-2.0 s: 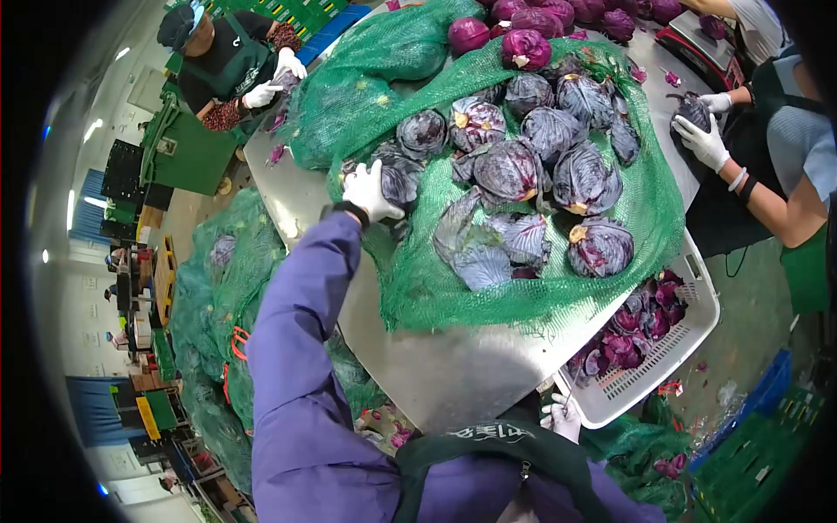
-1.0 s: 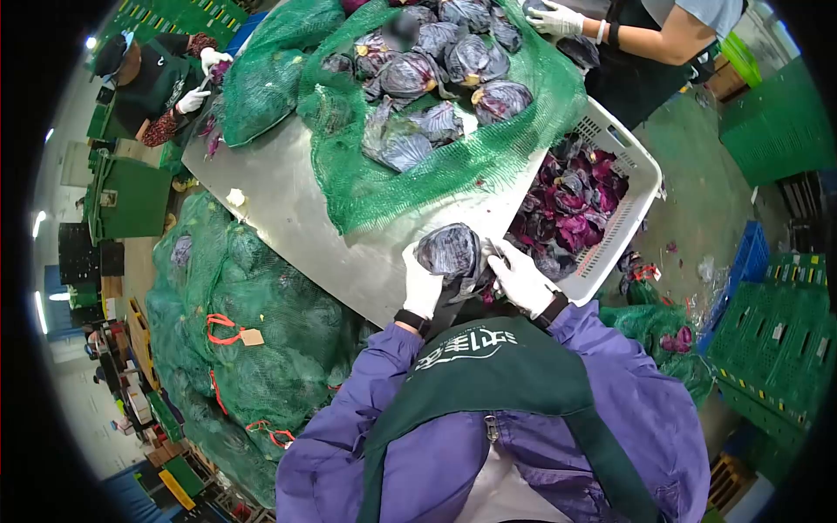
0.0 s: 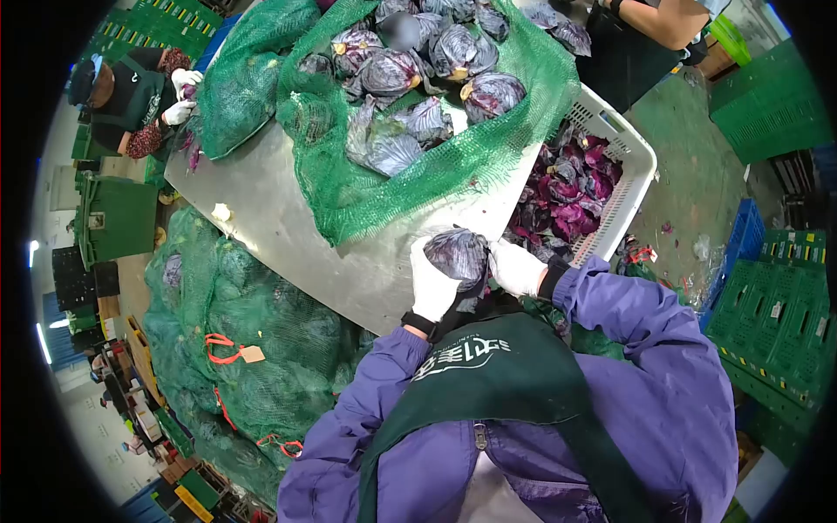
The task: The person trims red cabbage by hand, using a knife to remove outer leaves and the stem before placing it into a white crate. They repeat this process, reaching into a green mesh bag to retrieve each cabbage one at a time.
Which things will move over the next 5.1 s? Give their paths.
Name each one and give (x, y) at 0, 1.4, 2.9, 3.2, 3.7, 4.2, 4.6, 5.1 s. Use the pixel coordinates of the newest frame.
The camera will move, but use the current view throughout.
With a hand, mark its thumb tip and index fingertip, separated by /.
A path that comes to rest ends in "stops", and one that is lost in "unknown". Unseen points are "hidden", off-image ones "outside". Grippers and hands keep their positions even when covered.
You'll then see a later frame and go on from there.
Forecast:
small red cabbage: (456, 259) (461, 236) (449, 241) (458, 242) (425, 249) (454, 253) (467, 252) (452, 273)
trimming knife: (487, 243) (497, 201) hidden (459, 213) (575, 206) (463, 248) (464, 234) (468, 243)
left hand: (472, 271)/(432, 237) (415, 221)/(423, 206) (462, 264)/(428, 217) (479, 267)/(442, 222) (446, 261)/(391, 234) (475, 277)/(438, 229) (477, 266)/(454, 228) (475, 298)/(434, 251)
right hand: (497, 270)/(497, 263) (476, 240)/(478, 215) (466, 250)/(461, 221) (476, 238)/(477, 220) (557, 214)/(563, 207) (473, 260)/(472, 236) (477, 254)/(482, 238) (509, 232)/(517, 228)

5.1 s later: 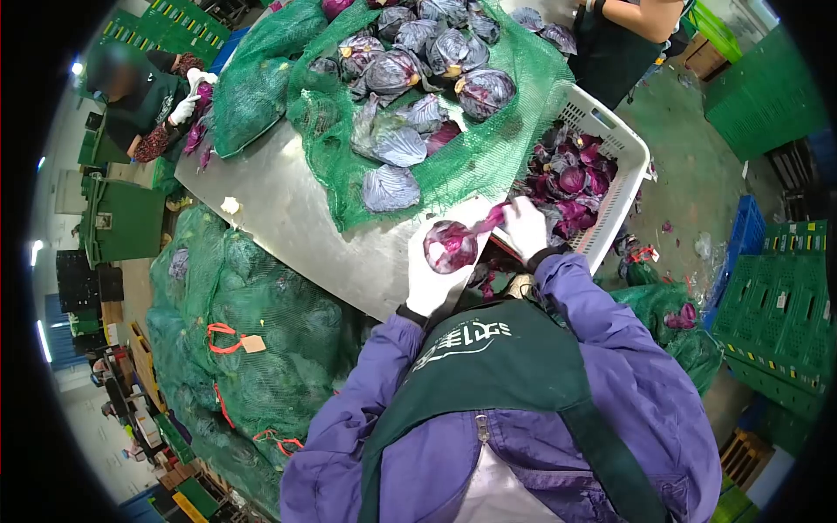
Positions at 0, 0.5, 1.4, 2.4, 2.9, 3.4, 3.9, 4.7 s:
small red cabbage: (449, 246) (450, 249) (419, 229) (476, 204) (454, 235) (461, 236) (465, 233) (456, 238)
trimming knife: (463, 218) (467, 226) hidden hidden hidden (482, 193) (472, 200) (455, 213)
left hand: (472, 271)/(431, 225) (463, 271)/(443, 220) (429, 232)/(392, 219) (488, 213)/(463, 179) (477, 257)/(435, 213) (472, 261)/(446, 210) (478, 259)/(451, 208) (462, 271)/(453, 211)
right hand: (503, 211)/(511, 208) (458, 238)/(453, 219) (545, 196)/(555, 180) (488, 200)/(490, 189) (528, 199)/(535, 190) (476, 226)/(481, 222) (480, 224)/(486, 223) (467, 229)/(468, 219)

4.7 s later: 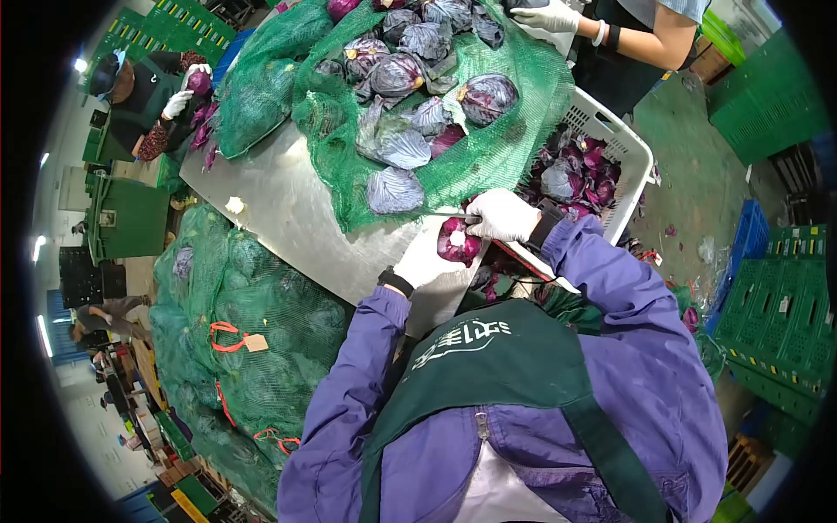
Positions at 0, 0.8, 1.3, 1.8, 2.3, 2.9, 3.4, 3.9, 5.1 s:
small red cabbage: (459, 241) (447, 244) (450, 266) (441, 249) (435, 244) (445, 241) (430, 228) (446, 106) hidden
large red cabbage: (488, 99) (488, 99) (488, 99) (488, 99) (488, 99) (488, 99) (488, 99) (488, 99) (467, 113)
trimming knife: (458, 216) (474, 208) (477, 223) (480, 238) (477, 202) (461, 226) (527, 196) (477, 146) hidden
left hand: (464, 273)/(456, 213) (464, 255)/(440, 220) (458, 271)/(439, 237) (426, 233)/(423, 222) (400, 222)/(437, 217) (430, 219)/(430, 212) (396, 220)/(433, 214) (389, 162)/(384, 152) (417, 119)/(417, 120)
right hand: (470, 232)/(471, 221) (471, 242)/(475, 244) (529, 188)/(534, 176) (495, 225)/(495, 219) (471, 245)/(462, 218) (463, 245)/(457, 229) (516, 205)/(520, 176) (472, 81)/(451, 101) (482, 106)/(498, 90)

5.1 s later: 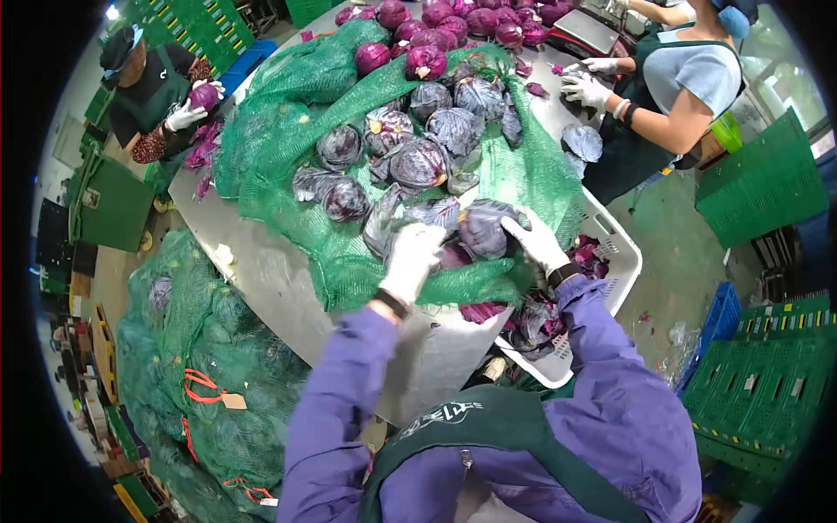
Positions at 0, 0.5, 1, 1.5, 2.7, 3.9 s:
large red cabbage: (488, 229) (446, 314) (460, 325) (462, 324) (463, 330) (472, 328)
trimming knife: hidden (502, 335) (487, 361) (483, 312) hidden hidden
left hand: (441, 235)/(438, 230) (450, 340)/(424, 279) (473, 339)/(432, 304) (477, 333)/(448, 296) (459, 336)/(431, 317) (479, 343)/(450, 314)
right hand: (505, 226)/(520, 205) (485, 345)/(472, 332) (502, 361)/(503, 338) (490, 321)/(487, 313) (566, 247)/(562, 258) (524, 300)/(523, 290)

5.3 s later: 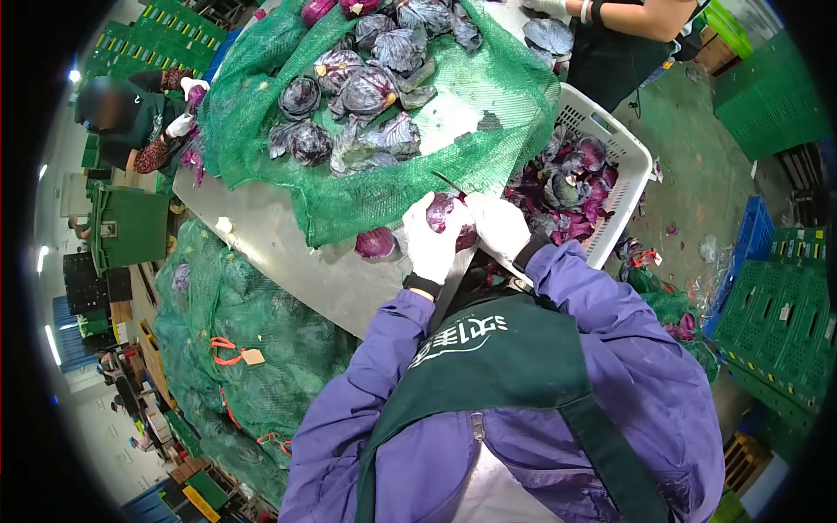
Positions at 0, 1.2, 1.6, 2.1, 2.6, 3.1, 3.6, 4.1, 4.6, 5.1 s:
large red cabbage: (449, 220) (450, 234) (444, 236) (444, 250) (430, 243) (424, 239) (423, 238) (424, 238) (418, 240) (431, 230)
trimming knife: (452, 187) (509, 145) (464, 212) (461, 217) (469, 227) (457, 229) hidden hidden hidden (449, 217)
left hand: (453, 214)/(429, 196) (447, 248)/(435, 203) (457, 255)/(421, 213) (458, 262)/(411, 213) (426, 237)/(404, 212) (418, 226)/(412, 210) (416, 223)/(415, 210) (424, 230)/(418, 208) (385, 239)/(418, 227) (447, 259)/(409, 210)
right hand: (469, 212)/(469, 205) (502, 169)/(505, 166) (467, 235)/(460, 225) (462, 235)/(462, 214) (467, 242)/(456, 221) (453, 242)/(446, 228) (454, 244)/(445, 226) (459, 253)/(454, 241) (487, 217)/(483, 198) (458, 231)/(455, 206)

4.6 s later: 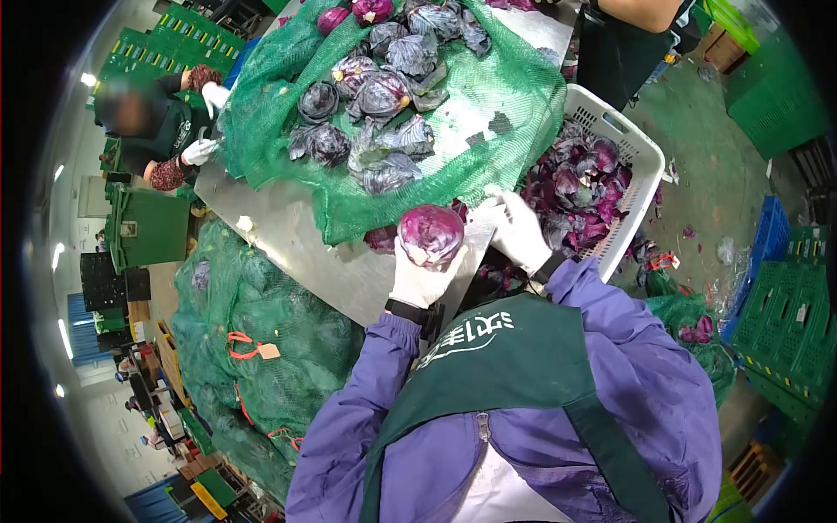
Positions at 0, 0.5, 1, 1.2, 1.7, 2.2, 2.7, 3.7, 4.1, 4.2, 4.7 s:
large red cabbage: (430, 234) (442, 224) (455, 221) (457, 220) (444, 237) (442, 228) (450, 223) (430, 235) (434, 231) (435, 228) (439, 237)
trimming knife: hidden (460, 211) (460, 197) (460, 192) (456, 205) (453, 219) (456, 221) (462, 225) (457, 216) (467, 222) (471, 204)
left hand: (398, 232)/(431, 222) (458, 252)/(421, 204) (473, 232)/(430, 201) (476, 235)/(433, 200) (470, 253)/(416, 224) (464, 247)/(417, 212) (472, 241)/(425, 206) (446, 259)/(405, 213) (434, 241)/(414, 202) (424, 230)/(409, 201) (439, 247)/(412, 213)
right hand: (497, 211)/(492, 193) (468, 224)/(466, 201) (465, 225)/(457, 211) (468, 215)/(467, 209) (503, 214)/(506, 200) (461, 230)/(458, 202) (467, 210)/(469, 206) (457, 242)/(450, 226) (462, 239)/(463, 229) (474, 244)/(478, 235) (460, 224)/(465, 224)

